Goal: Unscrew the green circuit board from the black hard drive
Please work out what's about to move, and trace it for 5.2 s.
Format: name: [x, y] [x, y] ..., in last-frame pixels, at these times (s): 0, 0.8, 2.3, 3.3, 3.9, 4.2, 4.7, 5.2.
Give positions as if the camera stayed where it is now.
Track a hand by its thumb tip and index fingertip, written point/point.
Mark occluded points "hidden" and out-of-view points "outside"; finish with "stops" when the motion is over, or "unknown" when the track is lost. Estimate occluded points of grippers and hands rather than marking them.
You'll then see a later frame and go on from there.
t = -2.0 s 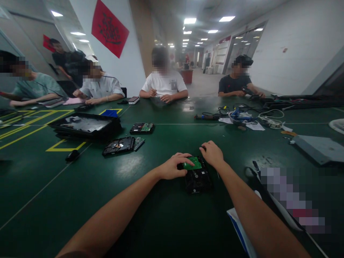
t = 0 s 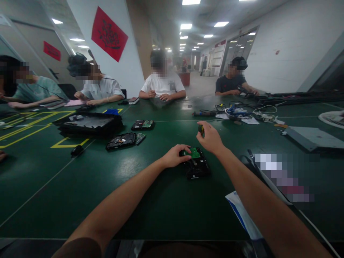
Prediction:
right hand: [199, 133]/[198, 123] [201, 135]/[204, 124] [199, 138]/[202, 126] stops

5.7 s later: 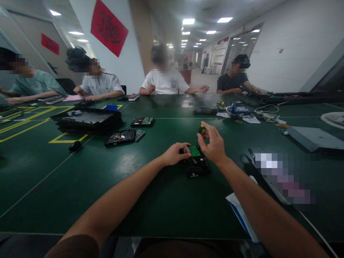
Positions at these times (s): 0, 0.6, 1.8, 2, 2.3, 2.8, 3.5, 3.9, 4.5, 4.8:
left hand: [191, 156]/[190, 155] [190, 156]/[189, 155] [190, 156]/[190, 155] [190, 156]/[189, 155] [191, 156]/[190, 155] [191, 157]/[191, 155] [188, 161]/[191, 156] [186, 160]/[191, 156] [185, 159]/[190, 155] [184, 157]/[189, 154]

